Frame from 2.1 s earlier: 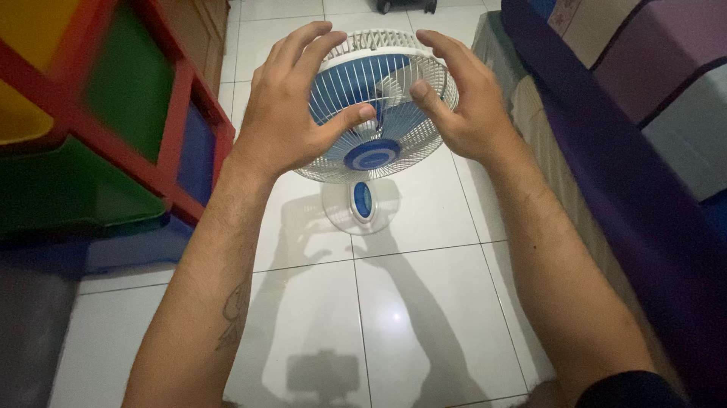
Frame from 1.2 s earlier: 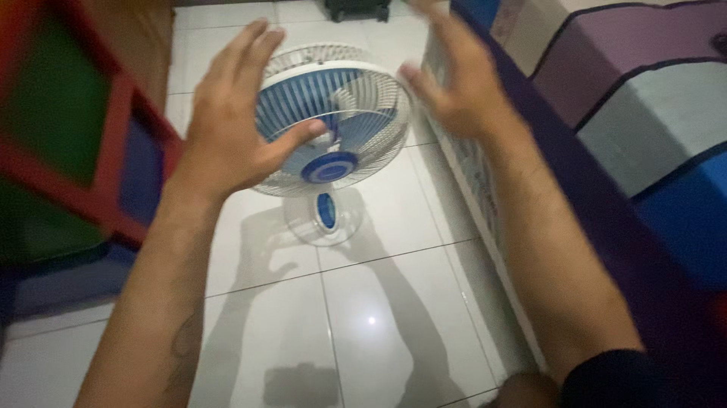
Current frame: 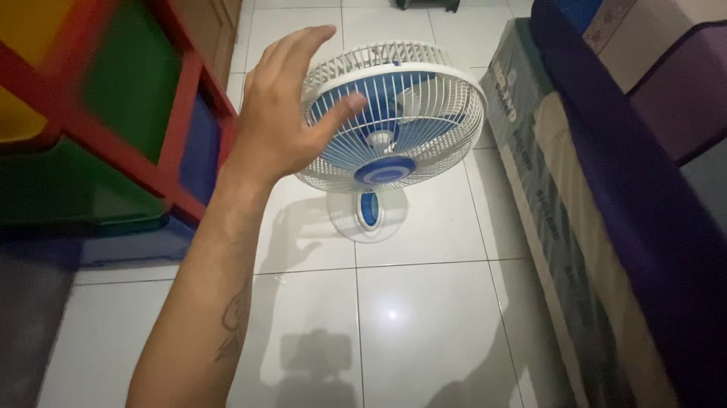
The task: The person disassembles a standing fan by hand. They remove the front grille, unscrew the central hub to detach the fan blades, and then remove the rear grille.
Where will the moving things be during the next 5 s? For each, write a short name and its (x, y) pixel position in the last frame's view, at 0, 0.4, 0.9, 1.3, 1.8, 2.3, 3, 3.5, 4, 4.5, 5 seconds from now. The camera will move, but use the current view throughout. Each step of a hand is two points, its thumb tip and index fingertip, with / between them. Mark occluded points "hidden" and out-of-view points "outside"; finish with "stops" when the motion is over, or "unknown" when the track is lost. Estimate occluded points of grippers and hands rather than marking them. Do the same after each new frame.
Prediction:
black folding multi-tool: hidden (495, 50) (412, 207) (415, 212) (403, 243) (406, 259) (414, 259) (413, 259) (407, 266) (405, 269) (399, 267)
left hand: (365, 102)/(328, 34) (360, 81)/(340, 25) (382, 157)/(367, 169) (390, 192)/(391, 218) (358, 221)/(363, 227) (355, 188)/(356, 182) (353, 187)/(351, 181) (313, 186)/(316, 179) (292, 173)/(289, 160) (293, 171)/(287, 157) (261, 158)/(261, 147)
right hand: outside/(695, 8) (546, 8)/(478, 35) (393, 187)/(396, 211) (405, 191)/(396, 216) (393, 261)/(396, 233) (398, 273)/(400, 265) (410, 263)/(411, 266) (411, 269)/(412, 255) (407, 274)/(407, 253) (409, 278)/(405, 257) (405, 279)/(398, 257)

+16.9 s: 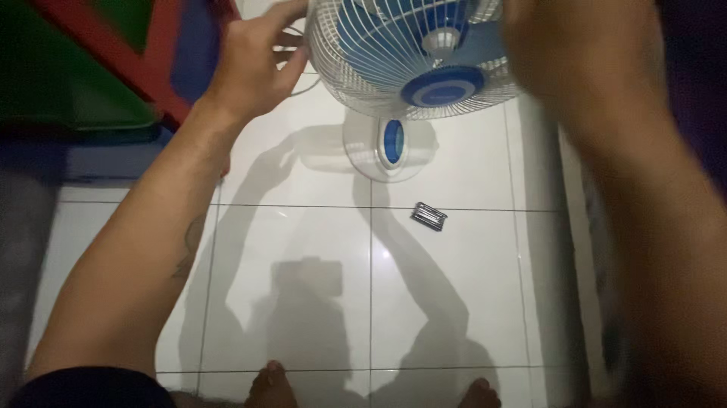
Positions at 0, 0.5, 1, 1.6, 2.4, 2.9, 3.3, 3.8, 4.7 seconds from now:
left hand: (307, 45)/(311, 2) (304, 43)/(298, 19) (306, 47)/(299, 23) (305, 47)/(295, 24) (360, 56)/outside (382, 58)/outside (389, 50)/outside (364, 48)/outside (479, 82)/(530, 6)

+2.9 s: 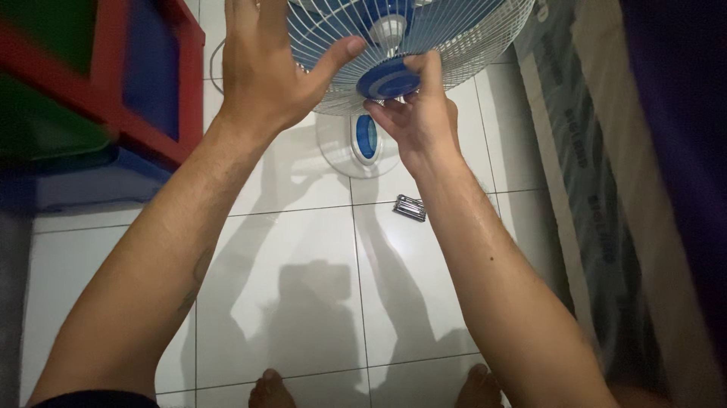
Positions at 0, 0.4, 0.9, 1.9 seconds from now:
left hand: (348, 60)/outside (355, 51)/outside (328, 51)/outside (451, 73)/outside
right hand: (417, 62)/(393, 74) (417, 57)/(391, 75) (509, 53)/(505, 56) (510, 25)/(519, 4)

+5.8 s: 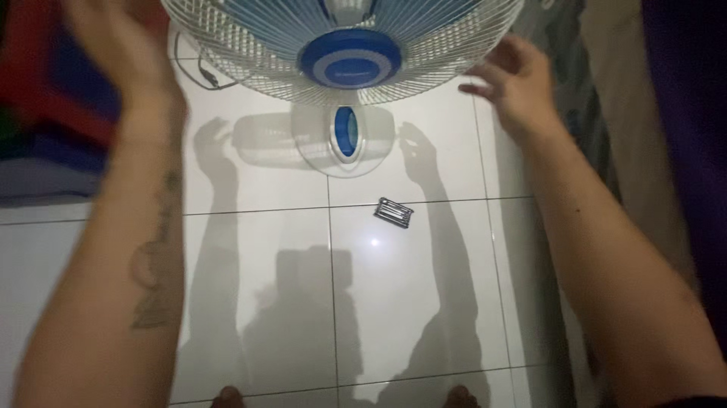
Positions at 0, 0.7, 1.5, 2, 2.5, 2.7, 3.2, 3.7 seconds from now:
right hand: (474, 63)/(473, 38) (382, 122)/(385, 104) (368, 120)/(366, 113) (372, 108)/(369, 100) (400, 96)/(362, 93) (404, 95)/(360, 94) (392, 98)/(379, 134) (394, 97)/(373, 104)

